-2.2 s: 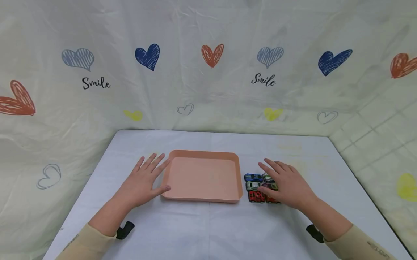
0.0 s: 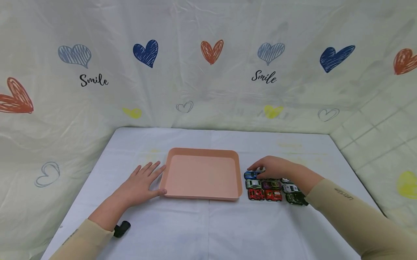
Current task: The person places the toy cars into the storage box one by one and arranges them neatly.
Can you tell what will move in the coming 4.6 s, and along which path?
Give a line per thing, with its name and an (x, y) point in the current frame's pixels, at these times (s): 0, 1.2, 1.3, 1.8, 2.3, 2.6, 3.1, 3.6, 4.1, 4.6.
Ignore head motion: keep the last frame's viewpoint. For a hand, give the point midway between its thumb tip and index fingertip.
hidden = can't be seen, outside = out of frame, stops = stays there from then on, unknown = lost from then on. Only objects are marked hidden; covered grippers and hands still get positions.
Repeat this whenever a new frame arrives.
blue toy car: (252, 175) (252, 173) (252, 171) (252, 166) (243, 163) (232, 163) (211, 164) (197, 169) (190, 176) (188, 179)
right hand: (258, 175) (258, 173) (258, 171) (258, 165) (249, 163) (238, 163) (217, 163) (202, 168) (194, 175) (191, 179)

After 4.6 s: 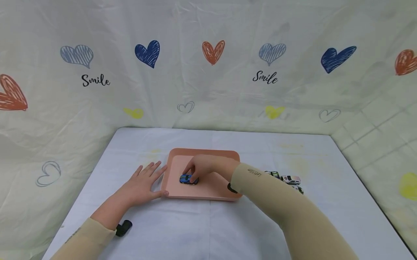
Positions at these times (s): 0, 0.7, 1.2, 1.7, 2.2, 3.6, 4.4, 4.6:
blue toy car: (189, 179) (183, 184) stops
right hand: (192, 179) (186, 184) (185, 185) (185, 182) (191, 171) (257, 173) (260, 185) (259, 185)

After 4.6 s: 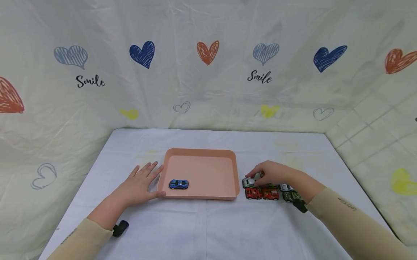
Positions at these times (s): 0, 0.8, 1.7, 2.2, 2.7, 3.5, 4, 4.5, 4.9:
pale green toy car: (250, 183) (249, 181) (253, 172) (248, 167) (232, 161) (200, 161) (187, 167) (184, 170) (181, 171)
right hand: (255, 183) (253, 183) (257, 171) (252, 166) (236, 160) (203, 161) (190, 167) (186, 170) (183, 171)

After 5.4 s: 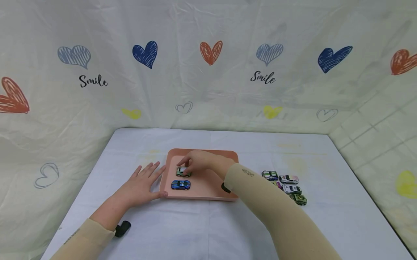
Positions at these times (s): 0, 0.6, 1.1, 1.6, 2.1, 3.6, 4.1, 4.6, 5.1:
red toy car: (256, 195) (256, 195) (256, 195) (256, 195) (256, 195) (256, 194) (257, 188) (255, 175) (240, 167)
right hand: (185, 171) (187, 166) (198, 158) (223, 157) (249, 171) (260, 196) (261, 190) (259, 177) (245, 169)

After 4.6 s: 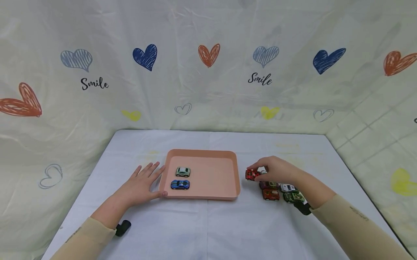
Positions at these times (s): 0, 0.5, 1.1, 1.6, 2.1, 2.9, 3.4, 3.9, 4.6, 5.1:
red toy car: (253, 174) (238, 167) (217, 160) (199, 158) (192, 160) (188, 160) stops
right hand: (257, 176) (242, 169) (221, 162) (203, 160) (196, 161) (191, 161) (188, 161) (188, 161) (189, 159) (195, 154)

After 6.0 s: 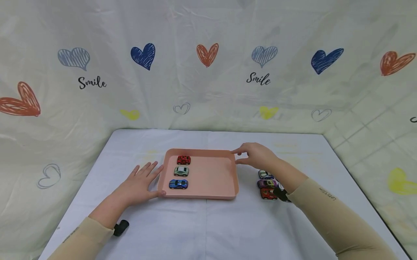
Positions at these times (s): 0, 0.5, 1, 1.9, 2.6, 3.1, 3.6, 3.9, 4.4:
white toy car with green and black markings: (266, 175) (266, 175) (266, 175) (265, 173) (264, 167) (254, 162) (235, 164) (221, 167) (203, 174)
right hand: (239, 159) (262, 170) (269, 174) (269, 174) (267, 168) (258, 163) (238, 165) (223, 168) (206, 175)

